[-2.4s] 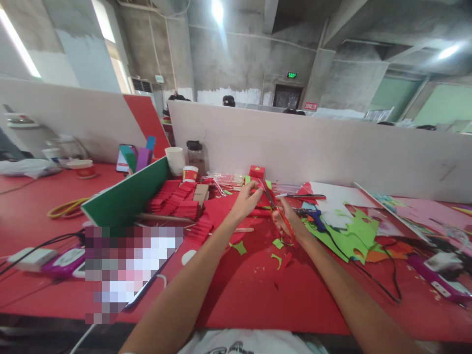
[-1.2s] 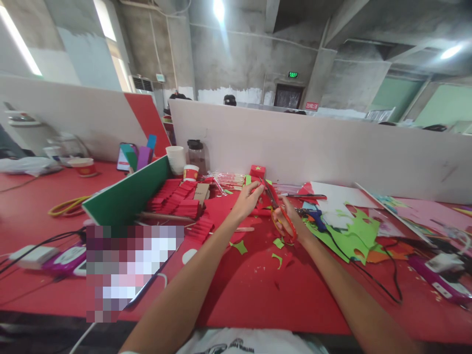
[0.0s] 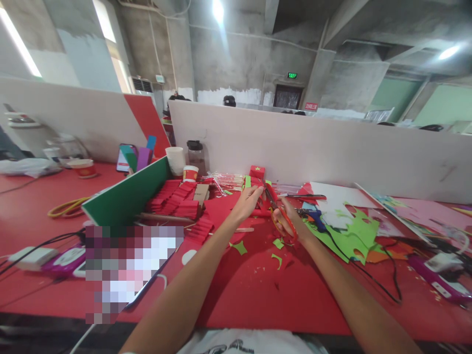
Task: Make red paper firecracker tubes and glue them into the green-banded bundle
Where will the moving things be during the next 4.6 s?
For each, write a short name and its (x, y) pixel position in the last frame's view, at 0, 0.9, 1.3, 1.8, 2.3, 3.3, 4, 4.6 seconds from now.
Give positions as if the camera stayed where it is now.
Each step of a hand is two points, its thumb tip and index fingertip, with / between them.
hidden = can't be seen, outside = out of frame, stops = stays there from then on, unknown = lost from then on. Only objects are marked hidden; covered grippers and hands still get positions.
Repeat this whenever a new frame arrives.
scissors with red and yellow handles: (276, 209) (277, 210) (275, 208) (275, 208) (275, 207) (278, 204) (291, 202) (287, 198)
small red paper piece: (263, 188) (264, 188) (264, 188) (265, 189) (265, 189) (268, 193) (264, 190) (274, 203)
left hand: (265, 187)/(265, 200) (268, 188)/(260, 202) (267, 188)/(261, 202) (267, 188)/(261, 202) (269, 188)/(261, 203) (270, 190)/(264, 204) (268, 190)/(260, 192) (279, 208)/(271, 210)
right hand: (273, 210)/(272, 203) (277, 211)/(271, 201) (274, 210)/(272, 203) (273, 210)/(271, 203) (270, 210)/(269, 203) (275, 206)/(273, 199) (301, 201)/(281, 203) (278, 205)/(280, 196)

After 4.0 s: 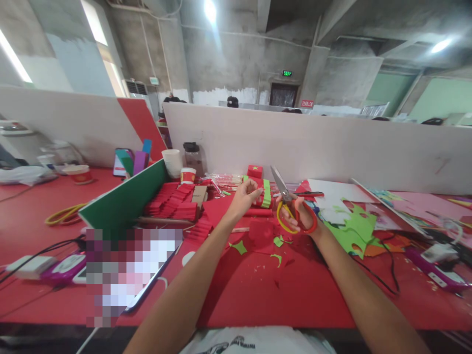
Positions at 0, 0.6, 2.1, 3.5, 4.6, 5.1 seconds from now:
scissors with red and yellow handles: (288, 200) (284, 196) (274, 207) (274, 204) (286, 197) (284, 198)
small red paper piece: (261, 189) (271, 202) (261, 186) (260, 188) (271, 202) (271, 198)
left hand: (265, 190)/(257, 191) (276, 206)/(269, 209) (263, 188)/(259, 193) (264, 190)/(261, 195) (274, 203)/(270, 206) (273, 199)/(268, 203)
right hand: (297, 198)/(278, 202) (275, 204)/(278, 194) (270, 208)/(267, 207) (268, 208)/(268, 203) (276, 202)/(279, 193) (275, 202)/(277, 194)

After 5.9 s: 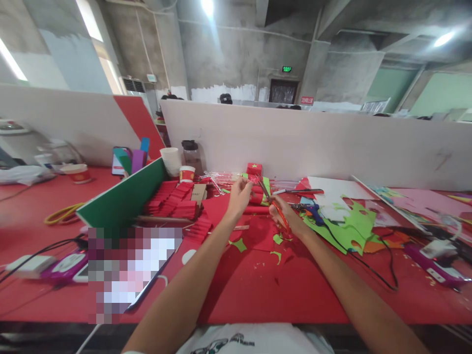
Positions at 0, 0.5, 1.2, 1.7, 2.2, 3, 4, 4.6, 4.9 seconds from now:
small red paper piece: (251, 182) (254, 183) (255, 182) (255, 182) (256, 183) (257, 184) (260, 184) stops
left hand: (254, 183)/(251, 186) (257, 186)/(255, 188) (258, 186)/(255, 189) (258, 186)/(255, 189) (259, 184)/(256, 188) (262, 187)/(256, 191) (263, 186)/(258, 193) (264, 186)/(261, 194) (265, 188)/(262, 194)

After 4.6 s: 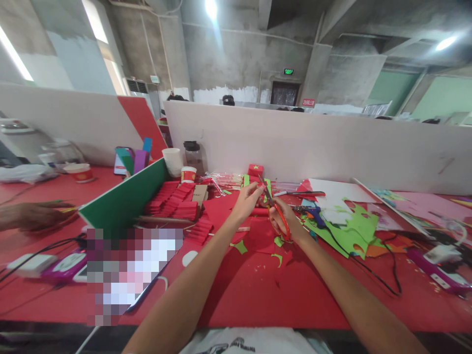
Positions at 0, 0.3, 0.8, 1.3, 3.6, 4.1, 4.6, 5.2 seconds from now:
scissors with red and yellow handles: (274, 206) (275, 202) (286, 197) (287, 197) (272, 207) stops
small red paper piece: (262, 186) (263, 187) (271, 199) (272, 199) (253, 183) stops
left hand: (266, 188)/(263, 195) (266, 190)/(264, 196) (276, 201)/(270, 205) (275, 199)/(271, 202) (255, 185)/(254, 189) (258, 188)/(256, 191) stops
right hand: (268, 210)/(264, 206) (268, 208)/(268, 203) (275, 202)/(279, 194) (275, 202)/(280, 194) (270, 209)/(265, 207) stops

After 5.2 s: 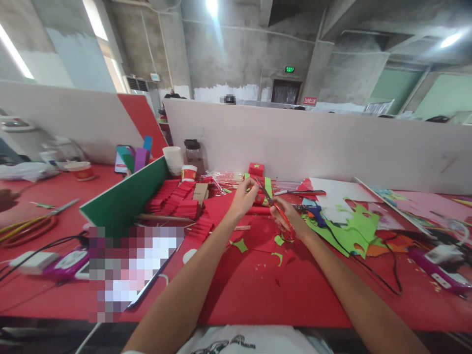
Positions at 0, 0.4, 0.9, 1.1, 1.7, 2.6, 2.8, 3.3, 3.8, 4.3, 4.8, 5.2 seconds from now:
right hand: (269, 207)/(266, 206) (269, 207)/(266, 206) (269, 207)/(267, 206) (269, 207)/(266, 206) (269, 206)/(268, 205) (275, 208)/(270, 206) (279, 209)/(272, 207) (280, 210)/(275, 209) (278, 210)/(274, 208) (275, 208)/(270, 205) (272, 206)/(267, 205) (270, 207)/(267, 206)

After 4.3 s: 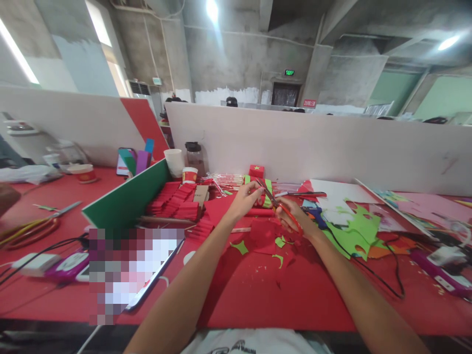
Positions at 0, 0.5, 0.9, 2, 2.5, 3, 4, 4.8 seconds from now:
scissors with red and yellow handles: (277, 206) (275, 206) (273, 206) (287, 195) (285, 196) (276, 203) (275, 203) (278, 228)
small red paper piece: (263, 187) (262, 186) (262, 186) (272, 200) (269, 193) (264, 188) (263, 188) (255, 183)
left hand: (266, 189)/(261, 195) (266, 189)/(260, 195) (266, 188)/(260, 195) (276, 205)/(272, 207) (274, 197)/(267, 201) (268, 192)/(260, 196) (267, 192)/(260, 196) (260, 184)/(257, 191)
right hand: (275, 210)/(270, 207) (272, 207)/(268, 207) (270, 209)/(267, 207) (276, 204)/(279, 194) (282, 198)/(279, 197) (276, 208)/(270, 204) (273, 209)/(269, 205) (278, 236)/(277, 228)

